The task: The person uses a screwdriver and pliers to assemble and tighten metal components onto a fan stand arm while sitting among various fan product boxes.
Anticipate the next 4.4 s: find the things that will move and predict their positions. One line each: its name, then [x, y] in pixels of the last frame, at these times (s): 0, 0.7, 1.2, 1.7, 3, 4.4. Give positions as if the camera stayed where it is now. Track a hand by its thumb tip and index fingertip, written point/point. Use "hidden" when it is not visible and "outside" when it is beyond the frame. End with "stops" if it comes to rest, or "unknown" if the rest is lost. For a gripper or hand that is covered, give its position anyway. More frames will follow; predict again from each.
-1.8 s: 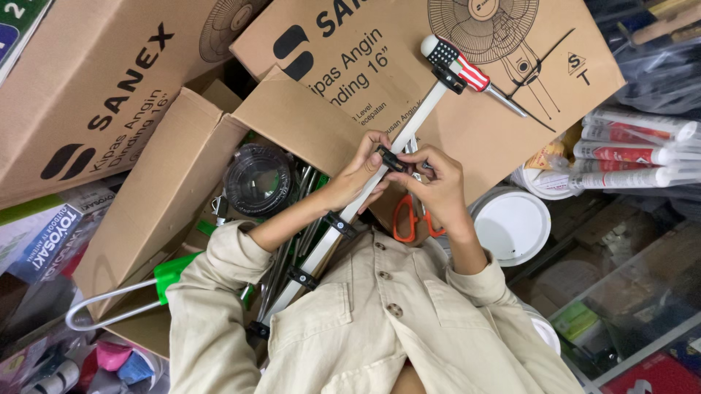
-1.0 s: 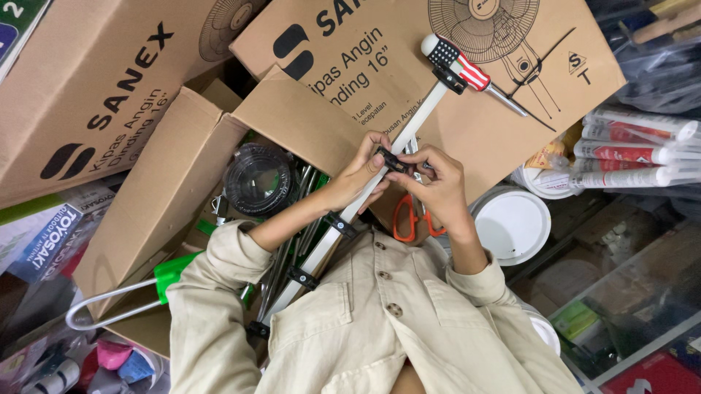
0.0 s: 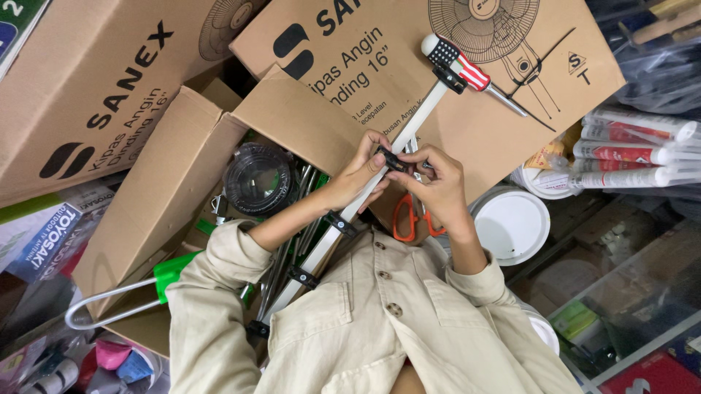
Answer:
right hand: [394, 174]/[403, 158] [393, 174]/[404, 158] [397, 179]/[407, 154] [419, 156]/[416, 145] [405, 166]/[401, 158] [399, 163]/[395, 153]

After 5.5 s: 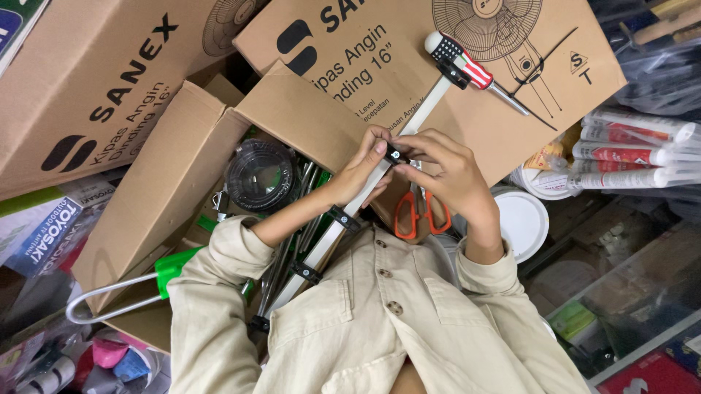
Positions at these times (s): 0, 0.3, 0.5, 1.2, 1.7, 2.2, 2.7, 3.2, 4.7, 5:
American flag pattern screwdriver: [481, 77] [481, 77] [481, 77] [577, 66] [537, 139] [516, 138] [521, 174] [472, 170] [488, 226] [482, 224]
right hand: [400, 170]/[400, 143] [458, 118]/[469, 92] [465, 100]/[487, 69] [554, 82]/[577, 67] [476, 134]/[527, 114] [457, 136]/[506, 111] [532, 186]/[522, 156] [503, 170]/[483, 95] [492, 227]/[472, 194] [487, 221]/[470, 183]

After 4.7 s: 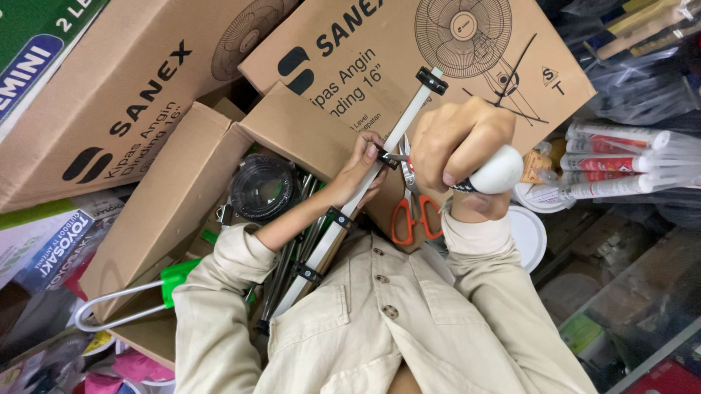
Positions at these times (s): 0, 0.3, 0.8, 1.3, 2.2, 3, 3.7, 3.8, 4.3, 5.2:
American flag pattern screwdriver: [455, 166] [453, 168] [437, 157] [480, 158] [481, 106] [477, 131] [467, 152] [474, 147] [465, 144] [473, 154]
right hand: [475, 204]/[456, 177] [470, 200]/[454, 169] [459, 194]/[430, 145] [470, 149]/[478, 139] [476, 95]/[480, 89] [467, 133]/[470, 116] [479, 162]/[476, 126] [482, 147]/[487, 109] [451, 145]/[463, 118] [480, 177]/[476, 137]

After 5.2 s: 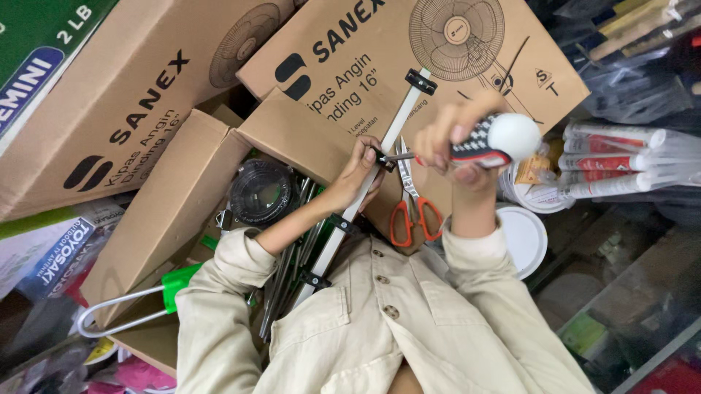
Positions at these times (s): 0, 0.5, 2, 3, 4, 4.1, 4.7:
American flag pattern screwdriver: [463, 149] [466, 142] [457, 156] [466, 149] [464, 167] [452, 146] [462, 157]
right hand: [470, 171]/[465, 133] [470, 138]/[468, 124] [472, 202]/[455, 158] [496, 174]/[471, 154] [498, 195]/[461, 187] [464, 171]/[452, 152] [485, 189]/[462, 169]

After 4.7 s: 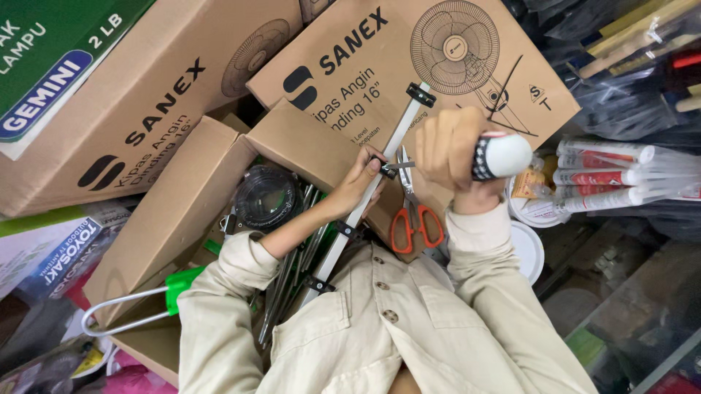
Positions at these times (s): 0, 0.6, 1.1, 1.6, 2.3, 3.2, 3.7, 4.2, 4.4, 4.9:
American flag pattern screwdriver: [462, 159] [445, 175] [440, 173] [462, 155] [469, 130] [470, 127] [448, 160] [449, 158] [440, 163] [454, 162]
left hand: [375, 160]/[382, 164] [374, 160]/[382, 164] [373, 156]/[381, 163] [374, 158]/[383, 163] [367, 157]/[385, 149] [375, 155]/[381, 159] [369, 153]/[380, 159] [371, 153]/[382, 160] [371, 154]/[388, 161] [369, 154]/[386, 165]
right hand: [484, 189]/[463, 171] [471, 220]/[442, 200] [419, 183]/[428, 168] [495, 186]/[465, 176] [493, 148]/[481, 130] [497, 144]/[484, 127] [459, 189]/[451, 167] [461, 184]/[453, 166] [447, 192]/[441, 172] [527, 186]/[463, 181]

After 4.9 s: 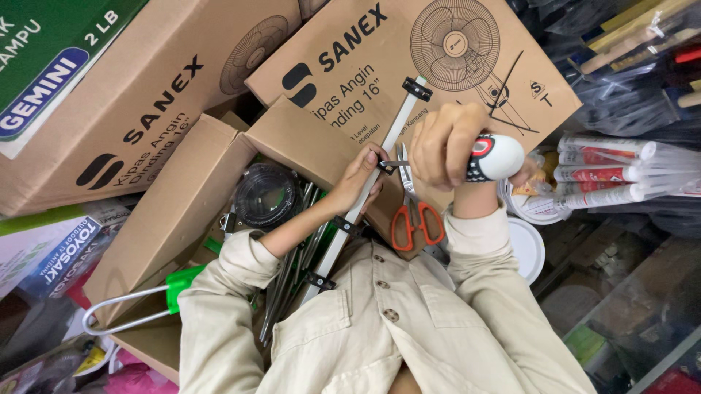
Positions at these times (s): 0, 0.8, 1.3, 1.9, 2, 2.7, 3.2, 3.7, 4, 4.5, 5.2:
American flag pattern screwdriver: [455, 161] [459, 162] [467, 147] [471, 95] [470, 90] [480, 85] [441, 130] [406, 123] [402, 130] stops
left hand: [369, 153]/[386, 164] [370, 155]/[386, 164] [369, 156]/[383, 162] [364, 150]/[388, 149] [365, 151]/[389, 148] [368, 150]/[392, 143] [370, 150]/[392, 144] [366, 150]/[389, 144] [362, 148]/[385, 139] [360, 145]/[386, 153] [353, 144]/[383, 140]
right hand: [528, 185]/[464, 180] [490, 197]/[464, 177] [489, 141]/[482, 129] [527, 47]/[498, 61] [524, 36]/[498, 51] [542, 38]/[514, 53] [447, 83]/[451, 86] [391, 108]/[408, 93] [398, 150]/[405, 133] [393, 165]/[393, 146] [383, 169]/[383, 155]

